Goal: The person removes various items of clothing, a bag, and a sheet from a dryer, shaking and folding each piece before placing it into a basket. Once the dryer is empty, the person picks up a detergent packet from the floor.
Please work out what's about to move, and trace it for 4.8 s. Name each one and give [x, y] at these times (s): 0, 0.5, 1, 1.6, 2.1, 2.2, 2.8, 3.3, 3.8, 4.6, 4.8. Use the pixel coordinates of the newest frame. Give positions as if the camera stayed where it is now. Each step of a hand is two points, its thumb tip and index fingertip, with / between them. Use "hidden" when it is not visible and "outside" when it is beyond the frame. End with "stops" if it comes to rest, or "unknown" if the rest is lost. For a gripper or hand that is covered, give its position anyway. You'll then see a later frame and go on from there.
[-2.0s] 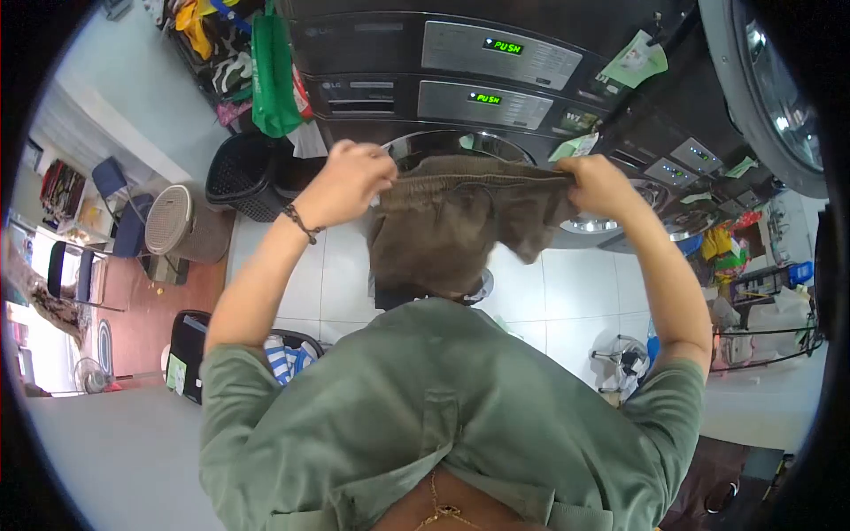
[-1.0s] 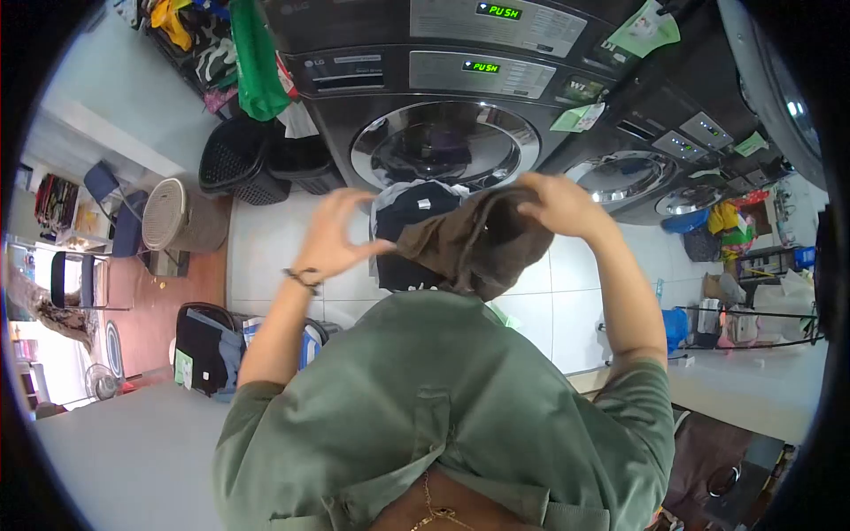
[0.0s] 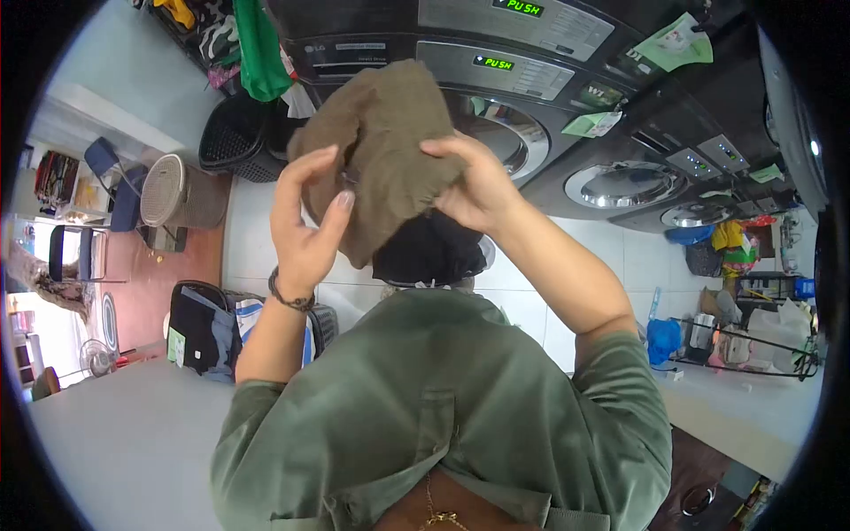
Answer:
dark brown shorts: [379, 153] [425, 201] [398, 254] stops
tan T-shirt: hidden hidden hidden hidden [540, 5] [554, 63] [563, 226] [559, 127] [464, 154] [372, 184] [375, 264]
small black cloth: hidden hidden hidden hidden hidden hidden [433, 208] [407, 273] stops
left hand: [345, 192]/[332, 158] [420, 244]/[422, 234] [421, 215]/[415, 208] [369, 182]/[359, 160] [472, 85]/[464, 47] [439, 131]/[432, 111] [425, 195]/[416, 176] [416, 66]/[425, 44] [406, 74]/outside [121, 205]/[121, 176] [114, 228]/[124, 194]
right hand: [431, 141]/[408, 126] [523, 106]/[517, 78] unknown

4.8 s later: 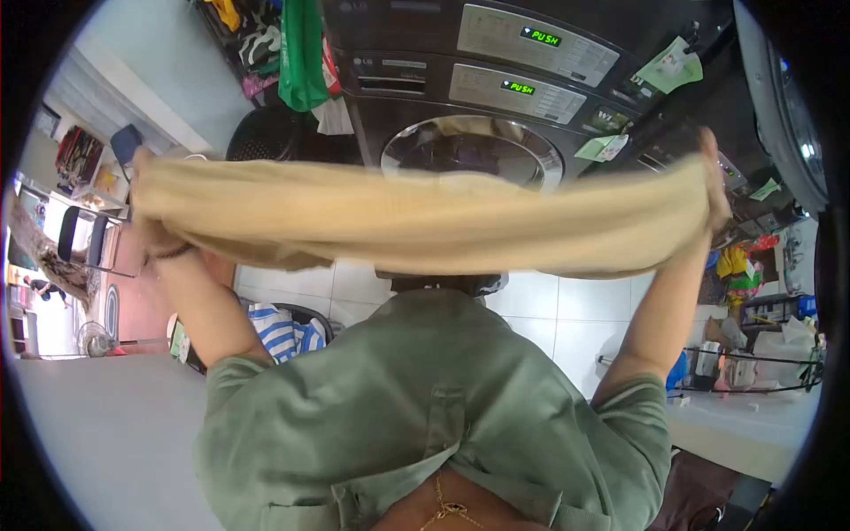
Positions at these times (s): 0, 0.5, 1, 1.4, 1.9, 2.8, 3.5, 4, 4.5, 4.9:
tan T-shirt: [432, 219] [443, 252] [448, 208] [444, 208] [438, 243] [436, 237] [438, 228] stops
left hand: [166, 169]/[182, 143] [304, 221]/[312, 206] [235, 186]/[236, 164] [346, 136]/[348, 123] [430, 189]/[457, 180] [407, 217]/[399, 204] [426, 207]/[416, 196] outside stops
right hand: [689, 164]/[673, 126] [583, 238]/[579, 221] [660, 231]/[664, 219] [578, 163]/[575, 161] [489, 236]/[494, 206] [763, 177]/[778, 165] unknown

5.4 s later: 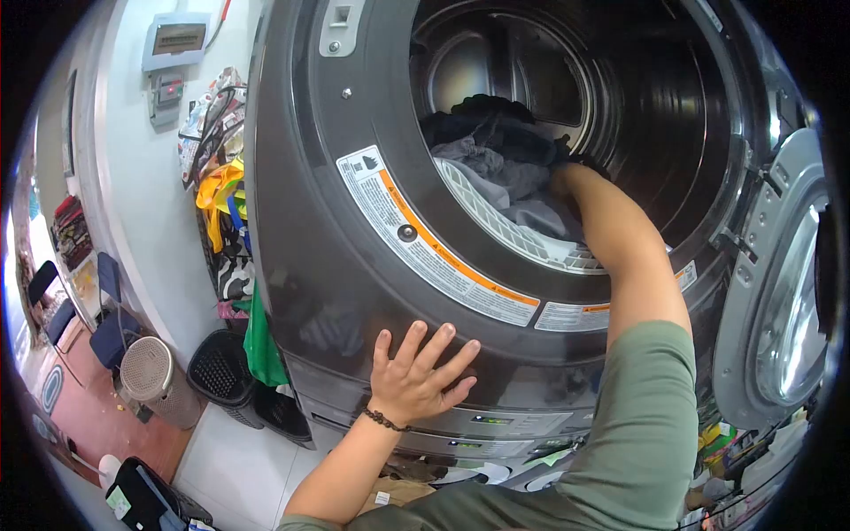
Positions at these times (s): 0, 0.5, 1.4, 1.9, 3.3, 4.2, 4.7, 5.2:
light grey sheet: [505, 186] [522, 120] outside [581, 411] outside outside hidden outside
white drawstring pants: hidden hidden hidden hidden [735, 485] [735, 485] [638, 441] [612, 478]
blue jeans: hidden hidden hidden hidden hidden hidden [644, 396] [699, 412]
black garment: hidden hidden hidden hidden hidden hidden [637, 410] [611, 431]
left hand: [470, 375]/[473, 344] [469, 377]/[471, 344] [509, 391]/[508, 361] [551, 432]/[540, 414] [608, 447]/[565, 395] outside [623, 441]/[515, 369] [578, 453]/[595, 397]
right hand: [549, 179]/[553, 160] [597, 57]/[578, 56] unknown

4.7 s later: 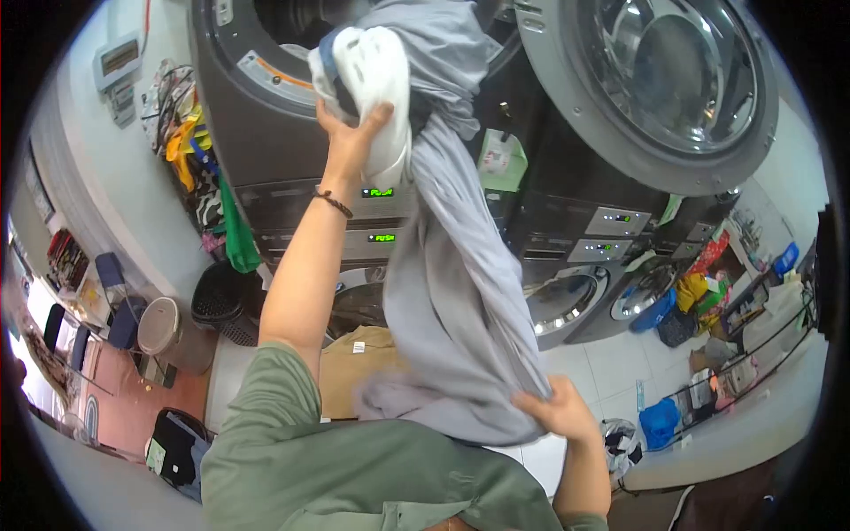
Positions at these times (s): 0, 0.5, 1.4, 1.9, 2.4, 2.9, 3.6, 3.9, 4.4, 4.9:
light grey sheet: [458, 265] [529, 301] [427, 251] [400, 275] [480, 396] [560, 460] [605, 372] [546, 377] [570, 345] [576, 343]
white drawstring pants: [369, 93] [370, 122] [347, 139] [313, 127] [395, 172] [382, 254] [420, 223] stops
blue jeans: [329, 60] [376, 54] [376, 54] [376, 54] [437, 93] [438, 211] [435, 246] stops
black garment: [420, 109] [397, 122] [395, 186] [410, 185] [404, 59] [399, 176] [422, 101] stops
left hand: [389, 113]/[317, 102] [338, 113]/[337, 84] [344, 219]/[317, 177] [394, 164]/[424, 149] [414, 4]/[416, 1] [403, 145]/[441, 135] [566, 351]/[572, 353] [543, 316]/[561, 326] [479, 194]/[495, 198] [487, 124]/[496, 127]
right hand: [513, 399]/[512, 390] [632, 465]/[638, 443] [463, 339]/[483, 310] [395, 235]/[415, 243] [540, 464]/[541, 457] [596, 442]/[601, 434] [707, 328]/[691, 315] [569, 395]/[553, 387] [735, 377]/[725, 363] [768, 364]/[760, 356]

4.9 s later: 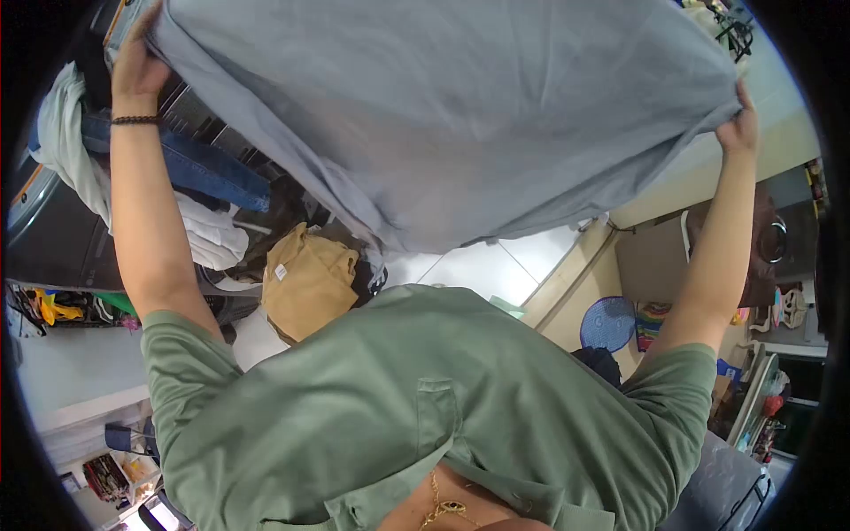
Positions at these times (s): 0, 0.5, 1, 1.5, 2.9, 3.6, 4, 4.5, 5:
light grey sheet: [445, 119] [470, 127] [457, 342] [469, 327] [464, 212] [493, 118] [393, 212] [402, 237] [302, 293]
left hand: [169, 10]/[187, 0] [163, 52]/[170, 45] [176, 202]/[183, 170] [447, 109]/[433, 87] [422, 139]/[392, 97] [465, 249]/[490, 235] [363, 213]/[392, 198] [290, 298]/[304, 299] [272, 313]/[291, 301]
right hand: [727, 77]/[710, 67] [729, 163]/[723, 155] [757, 154]/[763, 139] [489, 231]/[501, 188] [468, 123]/[465, 100] unknown

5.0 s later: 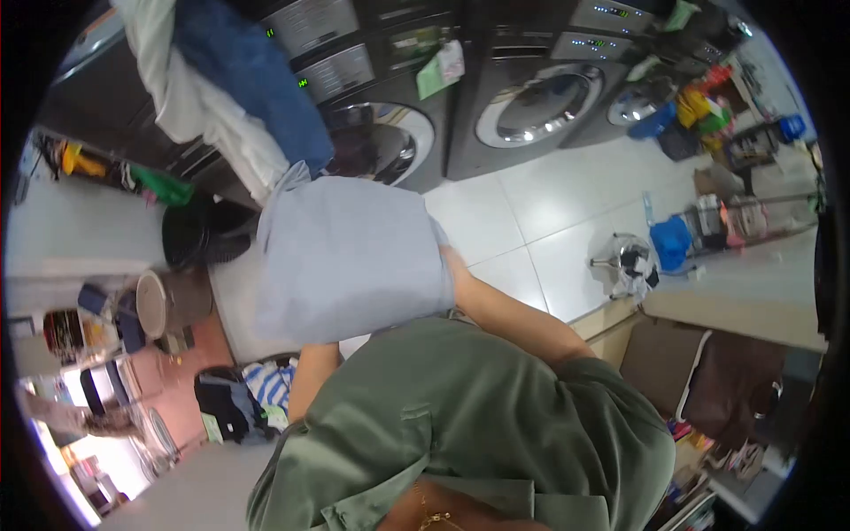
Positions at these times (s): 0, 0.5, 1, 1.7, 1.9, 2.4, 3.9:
light grey sheet: [352, 259] [308, 271] [336, 252] stops
white drawstring pants: [199, 106] [199, 106] [199, 106] [194, 170] [270, 168] [372, 200] [596, 338]
left hand: [309, 263]/[333, 257] [298, 288]/[318, 283] [333, 318]/[336, 321] [220, 204]/[268, 173] [259, 153]/[307, 142] [401, 246]/[398, 237] [551, 318]/[565, 302]
right hand: [425, 237]/[401, 239] [337, 260]/[336, 240] [211, 130]/[203, 102] [312, 299]/[294, 276] [397, 269]/[374, 244] [500, 302]/[506, 298] unknown

